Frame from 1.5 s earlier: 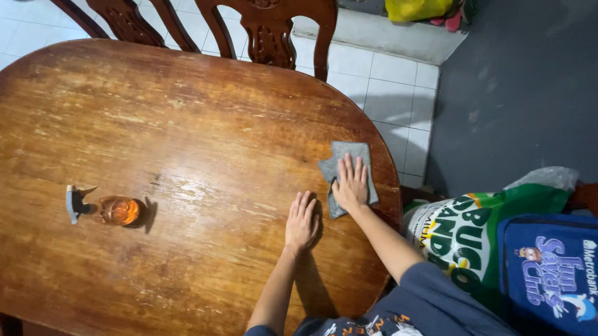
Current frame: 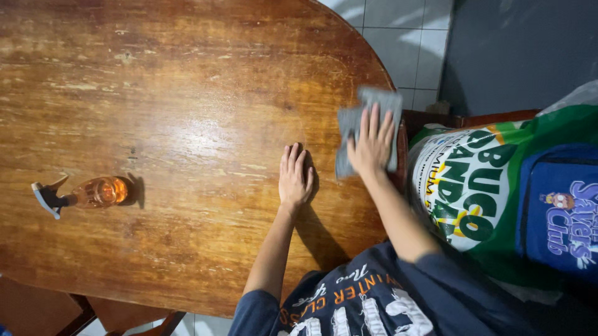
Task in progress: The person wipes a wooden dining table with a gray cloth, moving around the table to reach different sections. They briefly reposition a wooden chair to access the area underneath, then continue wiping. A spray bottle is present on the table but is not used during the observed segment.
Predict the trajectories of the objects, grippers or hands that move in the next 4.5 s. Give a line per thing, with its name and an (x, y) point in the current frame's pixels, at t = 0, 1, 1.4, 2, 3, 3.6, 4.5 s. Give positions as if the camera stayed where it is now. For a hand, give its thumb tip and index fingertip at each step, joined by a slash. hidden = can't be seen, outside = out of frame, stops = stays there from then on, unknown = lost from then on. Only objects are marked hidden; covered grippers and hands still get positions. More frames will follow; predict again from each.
gray cloth: (370, 132) (333, 158) (313, 152) (266, 184) (229, 161) (218, 141) (229, 157)
left hand: (310, 168)/(303, 149) (305, 176)/(301, 158) (292, 203)/(291, 183) (284, 205)/(282, 181) (236, 178)/(233, 151) (225, 158)/(220, 131) (247, 172)/(240, 145)
right hand: (350, 137)/(368, 110) (314, 166)/(326, 137) (297, 162)/(302, 139) (288, 213)/(296, 193) (273, 202)/(295, 187) stops

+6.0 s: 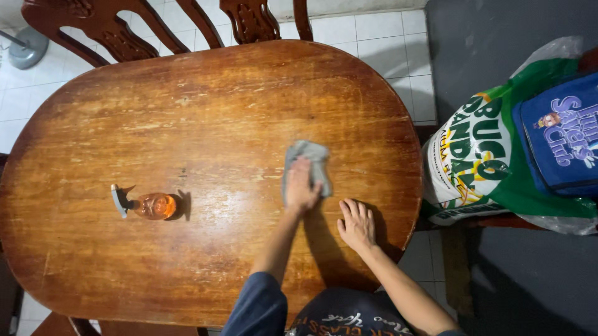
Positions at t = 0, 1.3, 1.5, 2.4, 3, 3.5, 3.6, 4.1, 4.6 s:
gray cloth: (306, 172) (300, 163) (306, 168) (307, 160) (310, 160) (315, 147) (315, 135) (329, 116) (339, 113)
left hand: (320, 183)/(305, 159) (279, 188)/(263, 167) (278, 187)/(260, 165) (277, 192)/(257, 166) (277, 191)/(257, 166) (280, 191)/(261, 165) (280, 190)/(262, 164) (325, 171)/(304, 140) (328, 178)/(309, 143)
right hand: (338, 221)/(343, 202) (289, 165)/(293, 143) (295, 177)/(297, 155) (294, 163)/(299, 143) (296, 161)/(304, 141) (302, 154)/(306, 131) (302, 142)/(307, 119) (319, 126)/(317, 102) (326, 121)/(325, 97)

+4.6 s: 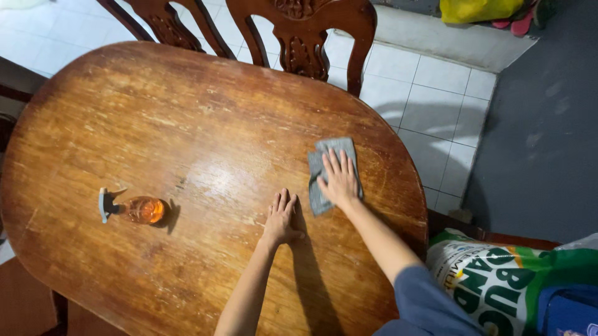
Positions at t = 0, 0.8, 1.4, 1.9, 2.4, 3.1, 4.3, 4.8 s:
gray cloth: (335, 175) (343, 169) (346, 190) (342, 163) (343, 155) (348, 173) (354, 175) (369, 165)
left hand: (302, 238)/(294, 194) (304, 236)/(295, 193) (313, 228)/(304, 184) (312, 231)/(305, 183) (313, 231)/(307, 182) stops
right hand: (319, 178)/(326, 154) (329, 179)/(338, 157) (331, 195)/(340, 174) (328, 168)/(340, 148) (329, 159)/(340, 138) (329, 178)/(342, 157) (335, 177)/(350, 158) (352, 166)/(365, 150)

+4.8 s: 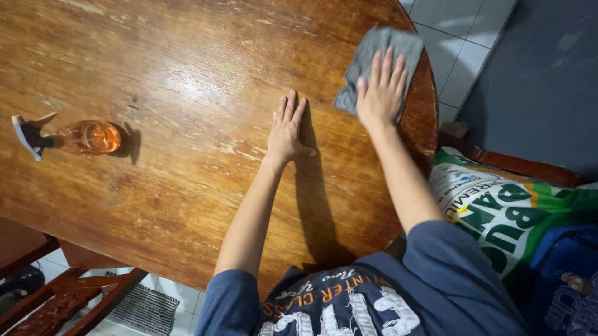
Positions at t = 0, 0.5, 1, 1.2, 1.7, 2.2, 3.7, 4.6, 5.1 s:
gray cloth: (381, 73) (370, 59) (361, 60) (360, 93) (365, 83) (393, 72) (343, 203) (369, 145) (371, 110)
left hand: (312, 156)/(303, 97) (309, 158)/(302, 98) (310, 157)/(301, 98) (310, 156)/(301, 98) (310, 159)/(301, 99) (308, 159)/(301, 100) (299, 210)/(294, 169) (311, 196)/(305, 161) (344, 165)/(330, 123)
right hand: (358, 75)/(378, 50) (356, 56)/(371, 31) (343, 61)/(357, 33) (339, 100)/(355, 72) (345, 86)/(363, 58) (375, 72)/(399, 45) (323, 206)/(340, 187) (350, 145)/(370, 119) (347, 114)/(369, 85)

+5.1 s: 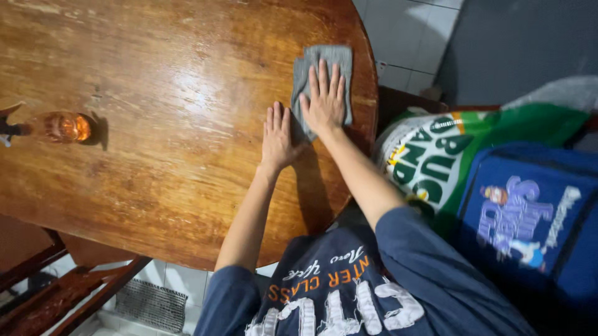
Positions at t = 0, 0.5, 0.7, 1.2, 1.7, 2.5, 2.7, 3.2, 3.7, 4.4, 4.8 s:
gray cloth: (321, 90) (320, 54) (315, 45) (303, 40) (295, 48) (317, 68) (320, 46) (338, 46) (340, 51) (350, 70) (345, 90)
left hand: (307, 146)/(285, 107) (310, 160)/(293, 111) (309, 160)/(292, 112) (309, 159)/(291, 110) (309, 158)/(289, 111) (310, 156)/(292, 108) (309, 157)/(292, 109) (310, 158)/(293, 109) (310, 156)/(291, 109) (309, 153)/(289, 106) (300, 144)/(277, 98)
right hand: (301, 97)/(314, 67) (300, 64)/(308, 30) (294, 53)/(302, 20) (283, 52)/(286, 17) (278, 60)/(279, 27) (300, 86)/(304, 53) (300, 51)/(306, 18) (319, 49)/(332, 16) (321, 57)/(335, 24) (331, 80)/(348, 47) (327, 96)/(349, 69)

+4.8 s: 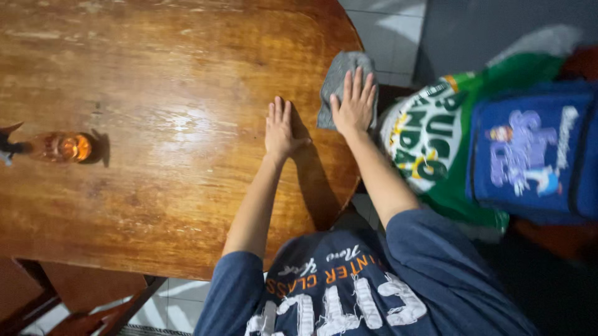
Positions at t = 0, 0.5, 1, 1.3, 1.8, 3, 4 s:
gray cloth: (348, 90) (340, 118) (342, 144) (340, 142) (333, 172) (330, 94) (321, 31)
left hand: (308, 143)/(286, 100) (303, 155)/(290, 121) (302, 161)/(290, 122) (301, 163)/(290, 124) (301, 161)/(288, 123) (303, 163)/(292, 124) (314, 157)/(291, 120)
right hand: (332, 96)/(351, 70) (326, 118)/(342, 95) (343, 147)/(362, 132) (330, 139)/(351, 123) (323, 178)/(337, 160) (313, 96)/(328, 71) (305, 33)/(313, 3)

